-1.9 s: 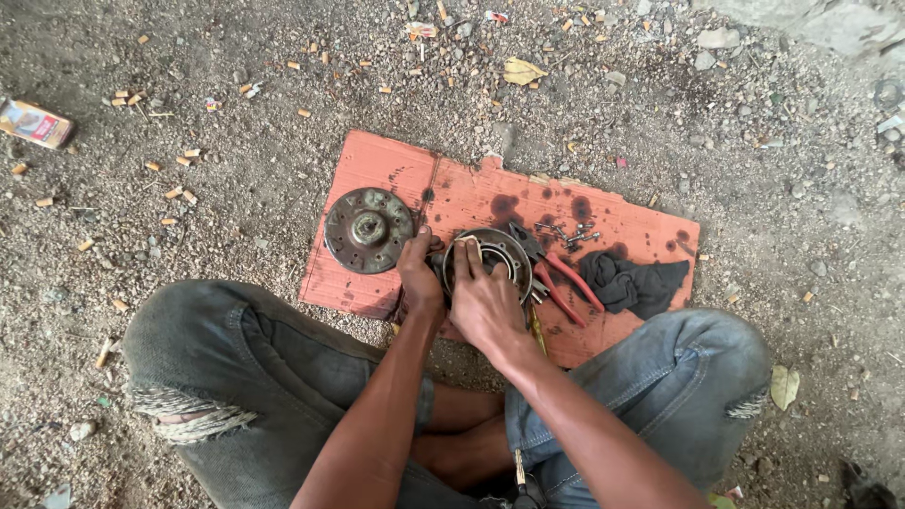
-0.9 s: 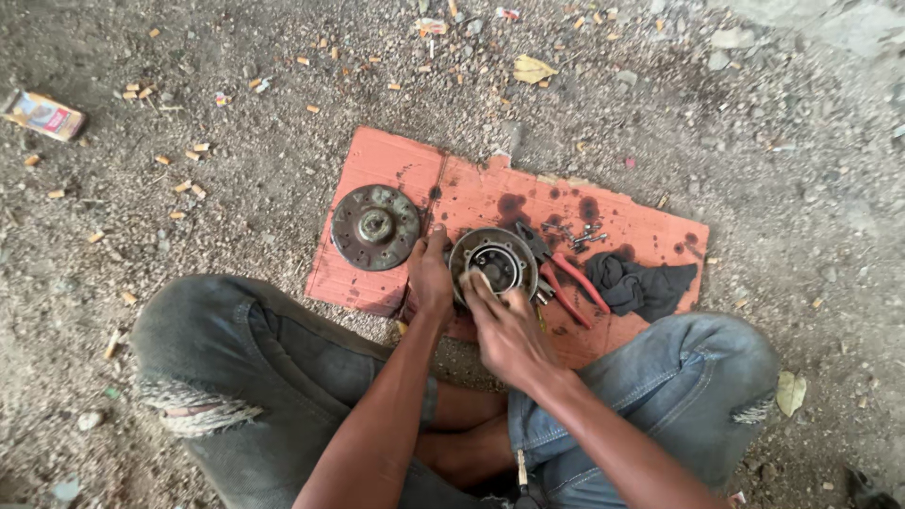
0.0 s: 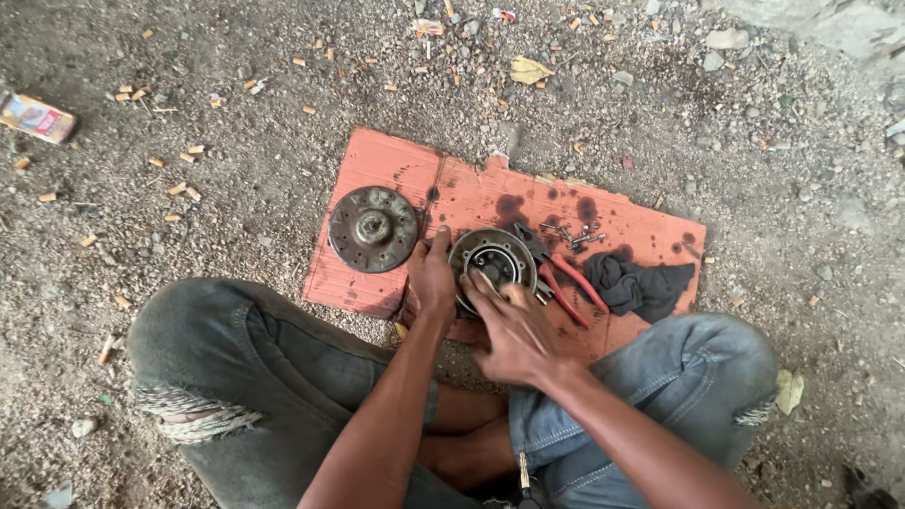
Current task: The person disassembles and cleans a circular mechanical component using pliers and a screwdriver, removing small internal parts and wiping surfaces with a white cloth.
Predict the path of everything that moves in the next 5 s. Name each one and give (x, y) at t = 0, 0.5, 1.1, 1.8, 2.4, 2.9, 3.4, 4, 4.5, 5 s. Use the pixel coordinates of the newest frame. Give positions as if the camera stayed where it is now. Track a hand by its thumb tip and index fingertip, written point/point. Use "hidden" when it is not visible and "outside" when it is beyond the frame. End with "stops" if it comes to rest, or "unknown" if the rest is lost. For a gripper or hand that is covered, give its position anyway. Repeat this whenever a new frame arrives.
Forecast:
folded piece of sandpaper: (486, 281) (476, 269) (493, 291) (497, 298) (484, 331) hidden hidden hidden (468, 303) hidden
left hand: (442, 230)/(449, 242) (441, 228)/(449, 244) (440, 229)/(445, 242) (442, 228)/(448, 248) (410, 226)/(443, 249) (409, 229)/(438, 257) (415, 230)/(442, 242) (414, 227)/(445, 240) (413, 225)/(439, 255) (413, 230)/(446, 244)
right hand: (487, 356)/(473, 278) (485, 345)/(473, 273) (507, 356)/(475, 283) (493, 285)/(495, 267) (468, 261)/(485, 267) (479, 233)/(484, 235) (482, 231)/(485, 221) (488, 231)/(492, 219) (480, 227)/(487, 223) (480, 233)/(484, 231)

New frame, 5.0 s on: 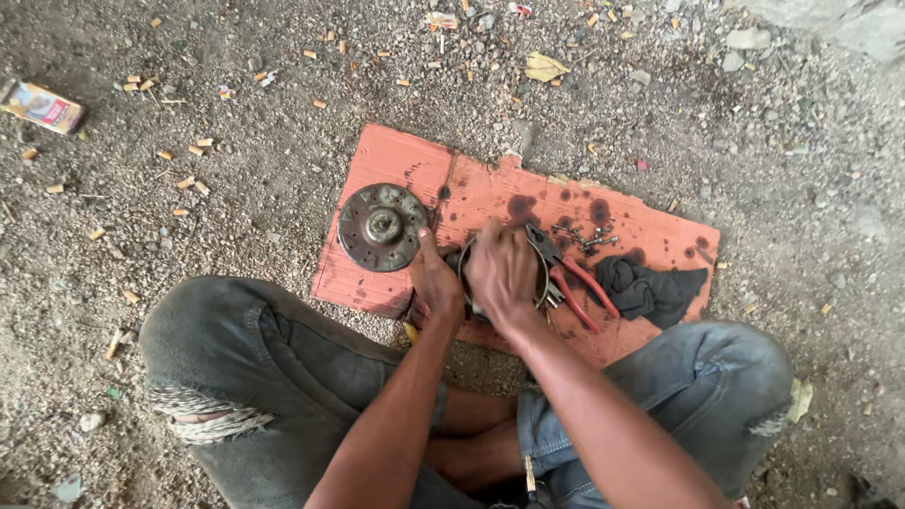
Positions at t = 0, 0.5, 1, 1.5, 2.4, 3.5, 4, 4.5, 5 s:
folded piece of sandpaper: hidden hidden hidden hidden hidden (539, 283) (536, 305) (537, 316) (534, 285)
left hand: (422, 230)/(454, 245) (419, 233)/(451, 241) (419, 230)/(447, 242) (421, 234)/(455, 248) (430, 235)/(451, 245) (476, 235)/(460, 249) stops
right hand: (490, 234)/(493, 231) (489, 233)/(495, 221) (483, 228)/(487, 226) (468, 208)/(475, 216) (477, 197)/(483, 193) (546, 230)/(561, 233) (552, 239)/(563, 246) (548, 240)/(551, 255) (550, 230)/(552, 250)

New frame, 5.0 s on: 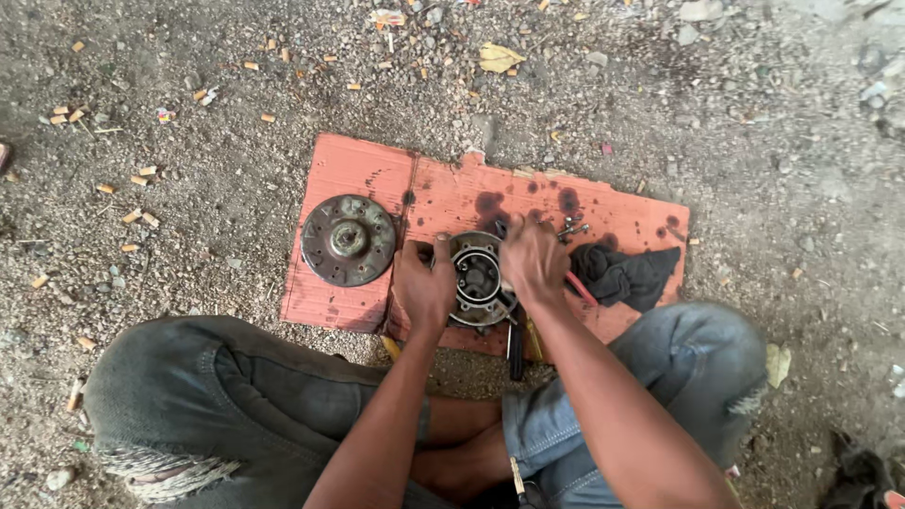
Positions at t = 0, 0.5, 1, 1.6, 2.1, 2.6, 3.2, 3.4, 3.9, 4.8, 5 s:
folded piece of sandpaper: (506, 284) (501, 303) (499, 324) (502, 295) (492, 327) (503, 313) (529, 271) (530, 272) (531, 272) (520, 285) (514, 291)
right hand: (517, 227)/(522, 247) (521, 243)/(534, 234) (520, 247)/(528, 251) (517, 236)/(521, 241) (520, 250)/(527, 249) (524, 234)/(530, 236) (479, 288)/(513, 250) (479, 288)/(510, 250) (468, 288)/(508, 242) (489, 316)/(513, 279) (486, 325)/(511, 273)

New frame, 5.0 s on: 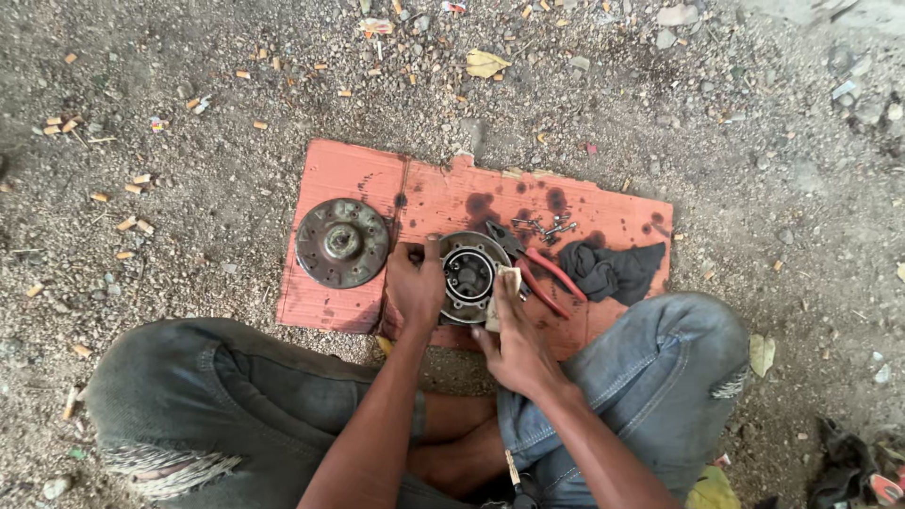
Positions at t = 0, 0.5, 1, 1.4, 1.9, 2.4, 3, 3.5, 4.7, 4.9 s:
folded piece of sandpaper: (505, 288) (508, 275) (506, 282) (505, 270) (501, 270) (498, 282) (498, 265) (500, 275) (502, 283) (500, 249)
right hand: (478, 322)/(502, 271) (492, 311)/(495, 287) (489, 314)/(501, 286) (506, 312)/(495, 269) (503, 311)/(485, 269) (500, 312)/(481, 273) (506, 308)/(480, 264) (512, 312)/(474, 272) (503, 309)/(465, 272) (506, 305)/(471, 260)

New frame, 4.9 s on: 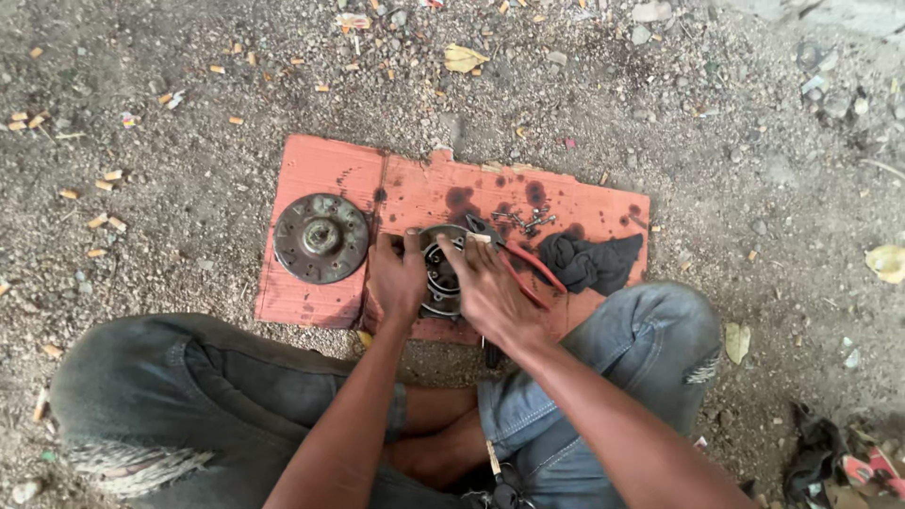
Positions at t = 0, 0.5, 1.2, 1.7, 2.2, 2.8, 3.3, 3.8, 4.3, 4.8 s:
round metal housing with inner rings: (445, 269) (443, 268) (444, 269) (449, 276) (440, 266) (430, 256) stops
folded piece of sandpaper: (479, 240) (473, 256) (469, 245) (556, 243) (531, 244) (475, 244) (462, 244) (458, 269) (460, 249) (462, 253)
left hand: (412, 232)/(401, 243) (409, 232)/(396, 236) (408, 233)/(396, 241) (426, 273)/(370, 280) (414, 273)/(377, 242) (389, 220)/(385, 224) (389, 222)/(386, 234) (394, 222)/(375, 232) (396, 223)/(378, 233) (395, 219)/(369, 227)
right hand: (486, 296)/(451, 251) (486, 303)/(440, 261) (482, 291)/(440, 247) (573, 237)/(574, 197) (554, 245)/(561, 208) (492, 271)/(457, 228) (467, 291)/(442, 252) (462, 293)/(436, 253) (461, 291)/(444, 245) (461, 292)/(443, 241)

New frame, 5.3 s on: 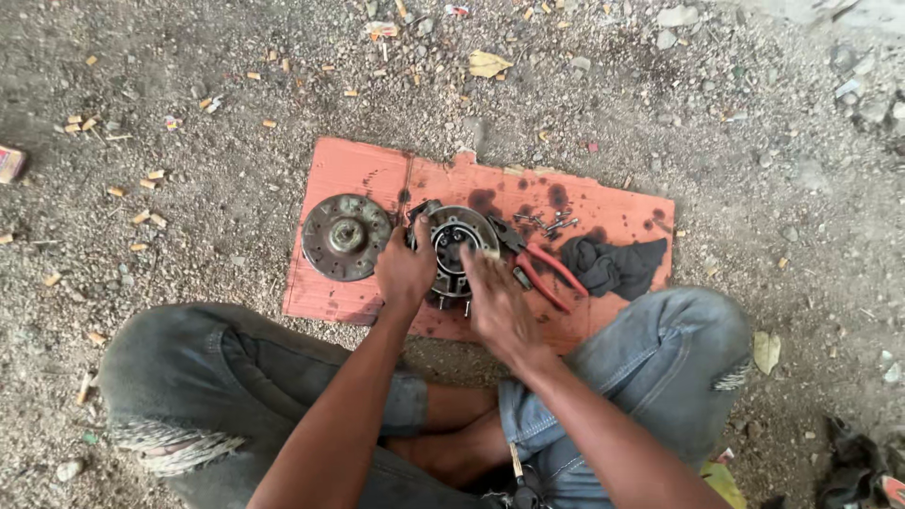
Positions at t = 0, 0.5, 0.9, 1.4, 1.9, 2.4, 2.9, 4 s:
folded piece of sandpaper: (489, 256) (494, 235) (491, 238) (477, 267) (484, 251) (491, 234) (475, 270) (494, 249)
right hand: (489, 276)/(471, 234) (489, 287)/(472, 238) (483, 285)/(461, 244) (477, 288)/(457, 245) (485, 285)/(465, 238) (480, 281)/(464, 234) (463, 288)/(452, 244) (479, 281)/(467, 234)

